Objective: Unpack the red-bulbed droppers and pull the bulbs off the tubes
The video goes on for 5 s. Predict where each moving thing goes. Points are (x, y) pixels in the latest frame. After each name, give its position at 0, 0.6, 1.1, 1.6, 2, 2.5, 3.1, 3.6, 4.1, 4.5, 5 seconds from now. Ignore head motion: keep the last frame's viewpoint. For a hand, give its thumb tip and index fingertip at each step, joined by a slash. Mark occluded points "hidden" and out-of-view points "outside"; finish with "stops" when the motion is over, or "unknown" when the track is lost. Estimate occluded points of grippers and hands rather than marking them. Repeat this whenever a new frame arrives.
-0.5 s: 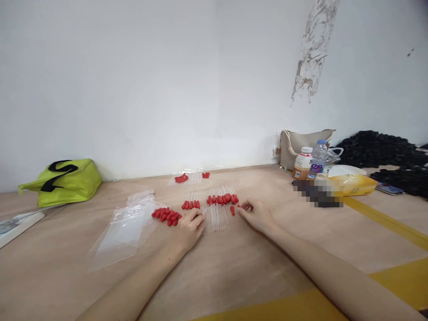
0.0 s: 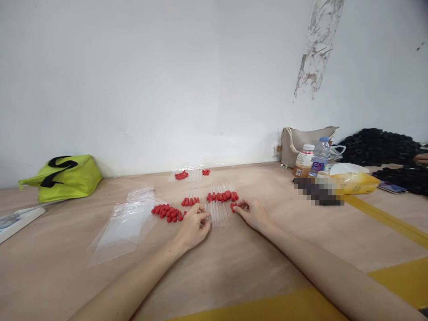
red dropper bulb: hidden hidden (236, 196) (233, 196) (228, 208) (219, 223) (217, 231) (234, 213) (242, 201) (239, 205) (241, 206)
clear dropper tube: hidden hidden hidden hidden (212, 202) (206, 225) (210, 231) (199, 218) (199, 202) (202, 212) hidden
left hand: (210, 221)/(213, 220) (205, 234)/(208, 209) (200, 222)/(203, 212) (197, 219)/(203, 216) (198, 217)/(201, 202) (207, 226)/(211, 223) (207, 230)/(208, 230) (195, 221)/(198, 220) (192, 210)/(197, 207) (200, 215)/(204, 216) (209, 226)/(211, 219)
right hand: (236, 207)/(236, 209) (239, 204)/(238, 201) (239, 200)/(239, 196) (234, 193)/(234, 196) (234, 209)/(229, 206) (222, 230)/(221, 222) (221, 232)/(221, 233) (236, 214)/(232, 213) (244, 202)/(247, 200) (240, 205)/(243, 205) (243, 201)/(243, 201)

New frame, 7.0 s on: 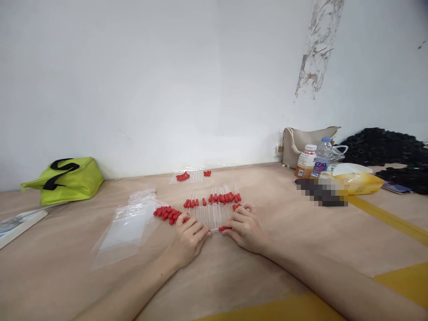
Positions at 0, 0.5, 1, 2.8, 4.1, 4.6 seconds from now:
red dropper bulb: (223, 229) (228, 230) (244, 197) hidden hidden hidden
clear dropper tube: (214, 230) (210, 232) (196, 206) hidden hidden hidden
red dropper bulb: hidden hidden (238, 196) (239, 197) (222, 232) (235, 218)
clear dropper tube: hidden hidden hidden (229, 190) (214, 232) (201, 221)
left hand: (208, 231)/(210, 232) (199, 233)/(201, 233) (187, 217)/(195, 209) (198, 225)/(201, 223) (208, 232)/(210, 233) (192, 224)/(198, 221)
right hand: (225, 231)/(224, 228) (232, 229)/(229, 231) (247, 200)/(246, 194) (237, 192)/(242, 196) (228, 231)/(225, 231) (241, 217)/(236, 215)

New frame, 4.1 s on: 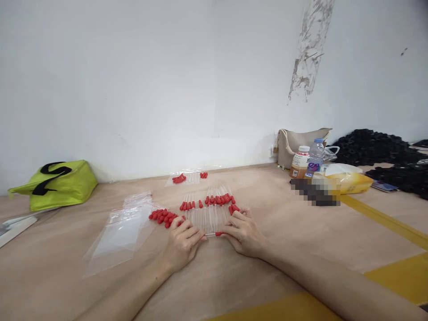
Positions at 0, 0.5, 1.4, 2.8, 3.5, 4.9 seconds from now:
red dropper bulb: (219, 234) (231, 219) (239, 205) hidden hidden hidden
clear dropper tube: (210, 235) (198, 224) (201, 223) hidden hidden hidden
clear dropper tube: hidden hidden hidden hidden (225, 186) (186, 207)
left hand: (204, 234)/(206, 235) (188, 227)/(194, 224) (200, 228)/(203, 224) (196, 223)/(199, 217) (194, 223)/(198, 210) (179, 220)/(185, 211)
right hand: (224, 233)/(221, 233) (237, 218)/(232, 217) (239, 204)/(239, 206) unknown

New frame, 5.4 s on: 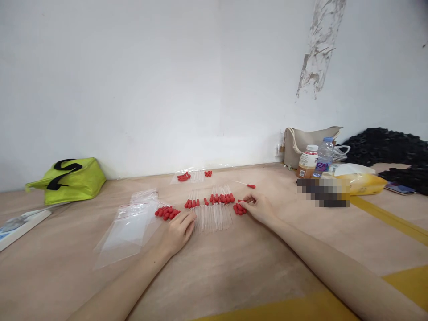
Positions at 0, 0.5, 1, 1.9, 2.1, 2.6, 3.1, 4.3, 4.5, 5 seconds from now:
red dropper bulb: (251, 186) (251, 186) (252, 185) (228, 223) (227, 228) (227, 233) (238, 203) hidden hidden hidden
clear dropper tube: (241, 184) (241, 184) (241, 182) (217, 225) (217, 230) (218, 233) (197, 207) hidden hidden hidden
left hand: (192, 220)/(197, 217) (190, 230)/(196, 226) (182, 228)/(191, 224) (210, 227)/(213, 226) (209, 230)/(211, 230) (209, 234)/(213, 234) (190, 220)/(197, 210) (196, 227)/(200, 223) (196, 228)/(200, 225) (195, 228)/(199, 227)
right hand: (243, 201)/(245, 203) (249, 195)/(249, 198) (250, 186)/(251, 185) (228, 224)/(225, 221) (228, 228)/(226, 228) (231, 233)/(230, 235) (244, 207)/(238, 204) (249, 200)/(247, 202) stops

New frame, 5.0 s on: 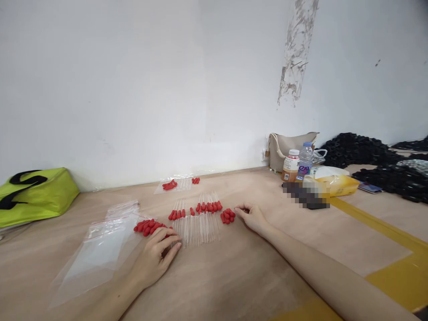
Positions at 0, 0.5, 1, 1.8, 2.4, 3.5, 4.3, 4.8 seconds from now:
red dropper bulb: (219, 206) (219, 206) (220, 205) (198, 245) (195, 253) (234, 198) (233, 212) (233, 212)
clear dropper tube: hidden hidden (215, 196) (191, 242) (190, 253) (175, 217) hidden hidden
left hand: (178, 244)/(183, 242) (178, 244)/(183, 241) (178, 243)/(184, 241) (181, 246)/(191, 238) (185, 252)/(187, 252) (166, 234)/(175, 218) (180, 245)/(182, 236) (167, 232)/(170, 224)
right hand: (236, 209)/(234, 211) (221, 202)/(227, 203) (219, 205)/(222, 203) (201, 247)/(200, 248) (200, 252)/(202, 251) (236, 200)/(235, 196) (235, 206)/(236, 210) (239, 202)/(239, 208)

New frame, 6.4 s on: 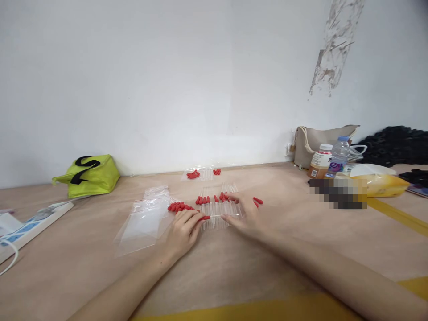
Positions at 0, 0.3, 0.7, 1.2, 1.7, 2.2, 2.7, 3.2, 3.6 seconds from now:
red dropper bulb: (205, 218) (208, 229) (210, 236) (203, 230) (168, 192) (174, 200) stops
clear dropper tube: (220, 216) (217, 228) (219, 234) (222, 226) (224, 198) (219, 211) (226, 210) hidden hidden
left hand: (203, 222)/(207, 216) (207, 232)/(209, 228) (205, 236)/(208, 239) (199, 232)/(204, 231) (166, 194)/(164, 190) (173, 195)/(171, 202) (179, 192)/(177, 193) (218, 194)/(211, 190) (217, 186)/(210, 185)
right hand: (223, 215)/(225, 200) (222, 228)/(217, 227) (224, 233)/(225, 235) (229, 226)/(228, 228) (230, 202)/(225, 203) (216, 221)/(222, 216) (229, 207)/(230, 211) (236, 224)/(237, 228) (237, 221)/(239, 226)

